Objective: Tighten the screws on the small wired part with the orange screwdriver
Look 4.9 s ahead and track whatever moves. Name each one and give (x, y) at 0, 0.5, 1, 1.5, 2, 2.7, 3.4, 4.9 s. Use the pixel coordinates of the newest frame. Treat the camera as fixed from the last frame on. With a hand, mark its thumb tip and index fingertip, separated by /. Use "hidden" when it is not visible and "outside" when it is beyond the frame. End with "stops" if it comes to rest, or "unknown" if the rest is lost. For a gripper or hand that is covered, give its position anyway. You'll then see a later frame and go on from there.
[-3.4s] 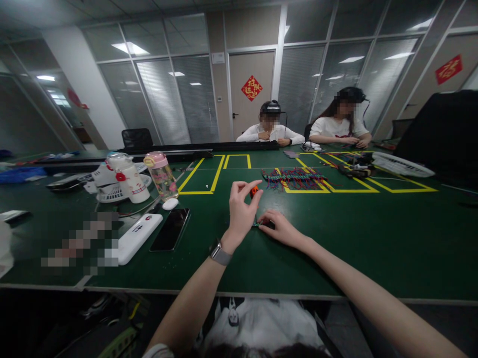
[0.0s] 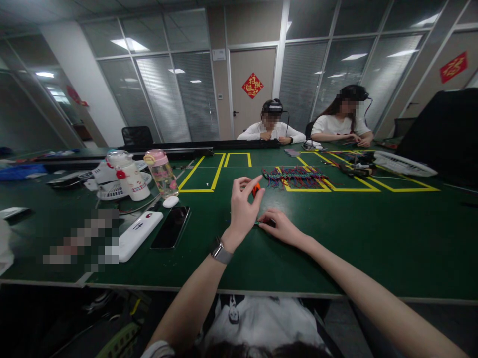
left hand: (261, 189)/(263, 177) (258, 188)/(262, 176) (256, 187)/(259, 174) (259, 188)/(264, 178) (256, 187)/(258, 179) (250, 184)/(252, 173) (257, 187)/(259, 178) (252, 186)/(260, 178)

